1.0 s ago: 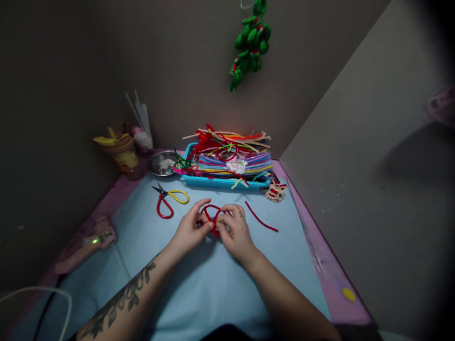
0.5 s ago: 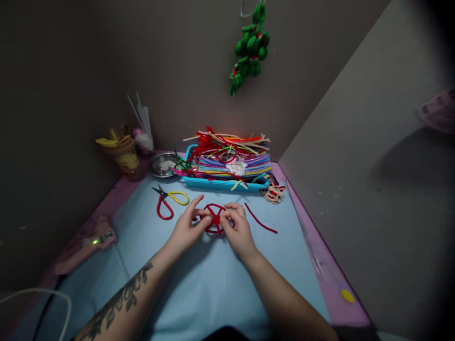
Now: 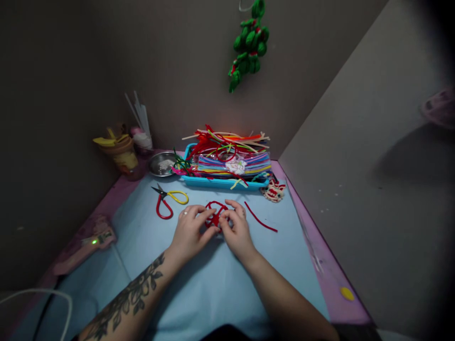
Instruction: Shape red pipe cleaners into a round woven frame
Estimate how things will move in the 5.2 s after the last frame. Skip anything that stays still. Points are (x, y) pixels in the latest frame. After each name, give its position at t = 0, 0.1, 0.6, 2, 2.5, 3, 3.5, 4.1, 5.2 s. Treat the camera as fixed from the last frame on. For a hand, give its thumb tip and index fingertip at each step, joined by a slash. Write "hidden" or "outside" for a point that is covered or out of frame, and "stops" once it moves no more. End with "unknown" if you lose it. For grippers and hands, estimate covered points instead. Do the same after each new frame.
red pipe cleaner wheel frame: (216, 215) (218, 215) (210, 227) (211, 219) (212, 219) (210, 217) (211, 218) (212, 217) (214, 211)
left hand: (215, 225)/(214, 211) (213, 222)/(209, 211) (211, 218)/(208, 208) (211, 217)/(202, 203) (211, 217)/(202, 206) (210, 218)/(201, 207) (212, 218)/(201, 208) (209, 215)/(199, 206) (207, 218)/(208, 201)

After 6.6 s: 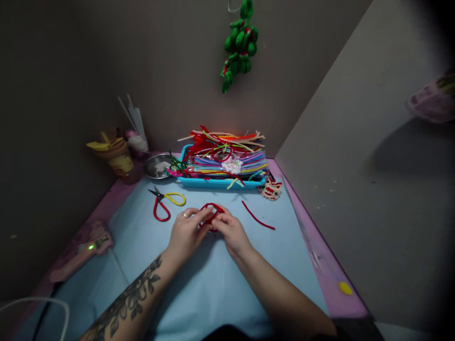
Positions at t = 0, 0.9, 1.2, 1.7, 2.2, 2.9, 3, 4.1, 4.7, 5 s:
red pipe cleaner wheel frame: (211, 214) (209, 211) (210, 214) (212, 212) (212, 215) (212, 217) (211, 219) (215, 211) (211, 209) (212, 204)
left hand: (210, 223)/(213, 209) (204, 216)/(198, 202) (202, 218)/(202, 203) (211, 223)/(213, 207) (203, 217)/(208, 213) (205, 216)/(206, 217) (204, 216)/(206, 216) (203, 212)/(204, 208) (201, 213)/(199, 210) (202, 210)/(200, 205)
right hand: (211, 220)/(214, 227) (211, 219)/(210, 217) (217, 216)/(215, 215) (212, 216)/(214, 226) (214, 218)/(217, 226) (214, 218)/(217, 226) (214, 219)/(217, 226) (221, 211)/(223, 218) (216, 215)/(216, 218) (216, 215)/(216, 215)

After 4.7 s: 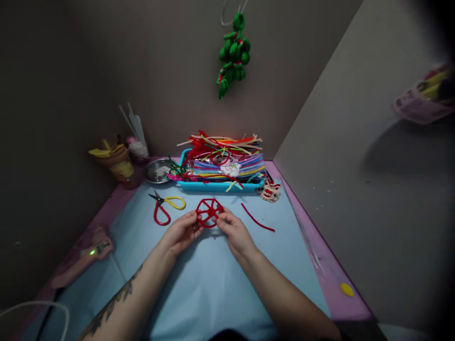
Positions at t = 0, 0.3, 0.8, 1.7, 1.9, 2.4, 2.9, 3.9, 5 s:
red pipe cleaner wheel frame: (210, 212) (211, 207) (188, 200) (185, 203) (183, 203) (209, 218) (214, 213) (216, 247) (213, 236)
short red pipe cleaner: hidden hidden (227, 217) (232, 218) (243, 208) hidden hidden (234, 218) hidden
left hand: (200, 217)/(198, 214) (201, 213)/(199, 208) (183, 205)/(181, 203) (180, 206)/(177, 204) (179, 205)/(176, 203) (198, 217)/(198, 217) (204, 217)/(198, 208) (215, 249)/(208, 236) (206, 226)/(207, 220)
right hand: (215, 218)/(215, 221) (215, 218)/(215, 218) (219, 224)/(218, 240) (236, 218)/(236, 221) (242, 211)/(242, 215) (222, 217)/(216, 219) (219, 219)/(218, 218) (214, 232)/(213, 225) (219, 225)/(219, 218)

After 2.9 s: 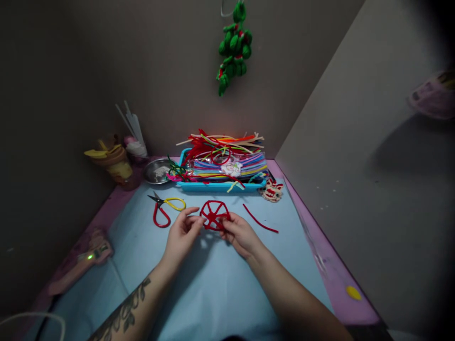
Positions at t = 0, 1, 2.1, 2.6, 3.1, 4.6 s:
red pipe cleaner wheel frame: (215, 215) (217, 251) (214, 239) (217, 223) (209, 220) (205, 221)
long red pipe cleaner: (259, 223) (259, 223) (259, 223) (259, 223) (259, 223) (243, 225)
left hand: (205, 220)/(199, 210) (217, 253)/(209, 239) (207, 228)/(208, 221) (198, 213)/(198, 211) (206, 221)/(201, 210) (201, 218)/(200, 207)
right hand: (220, 221)/(220, 219) (216, 235)/(215, 227) (220, 227)/(220, 220) (225, 215)/(228, 212) (222, 215)/(220, 218) (235, 212)/(234, 215)

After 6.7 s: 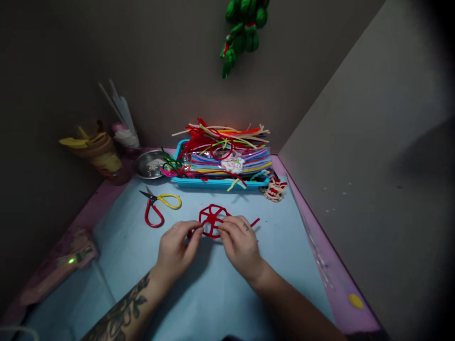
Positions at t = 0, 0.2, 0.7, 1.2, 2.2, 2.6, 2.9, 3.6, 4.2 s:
red pipe cleaner wheel frame: (213, 221) (214, 218) (208, 222) (211, 226) (211, 222) (209, 224) (209, 223) (208, 229) (206, 229)
short red pipe cleaner: (245, 228) (242, 230) (237, 229) (243, 231) (239, 228) (236, 229) (237, 233) stops
left hand: (199, 229)/(201, 226) (205, 230)/(206, 223) (200, 228)/(202, 227) (202, 228)/(201, 229) (206, 229)/(210, 225) (207, 230)/(211, 232) (205, 232)/(211, 232) (206, 228)/(200, 211) (209, 230)/(203, 208)
right hand: (223, 229)/(217, 230) (219, 232)/(212, 232) (221, 228)/(218, 233) (221, 227)/(217, 230) (215, 227)/(212, 229) (213, 228)/(210, 230) (214, 228)/(212, 231) stops

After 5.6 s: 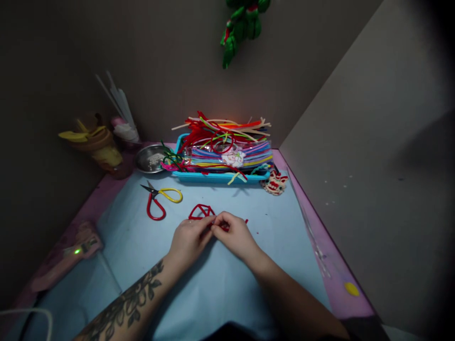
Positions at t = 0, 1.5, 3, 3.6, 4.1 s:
short red pipe cleaner: (232, 224) (233, 226) (227, 227) (223, 221) hidden
left hand: (213, 231)/(216, 220) (208, 225)/(204, 217) (207, 229)/(213, 225) (208, 229)/(214, 228) (210, 230)/(215, 230)
right hand: (215, 228)/(215, 229) (216, 224)/(210, 224) (210, 226)/(210, 223) (212, 225)/(219, 221) (217, 222)/(223, 219)

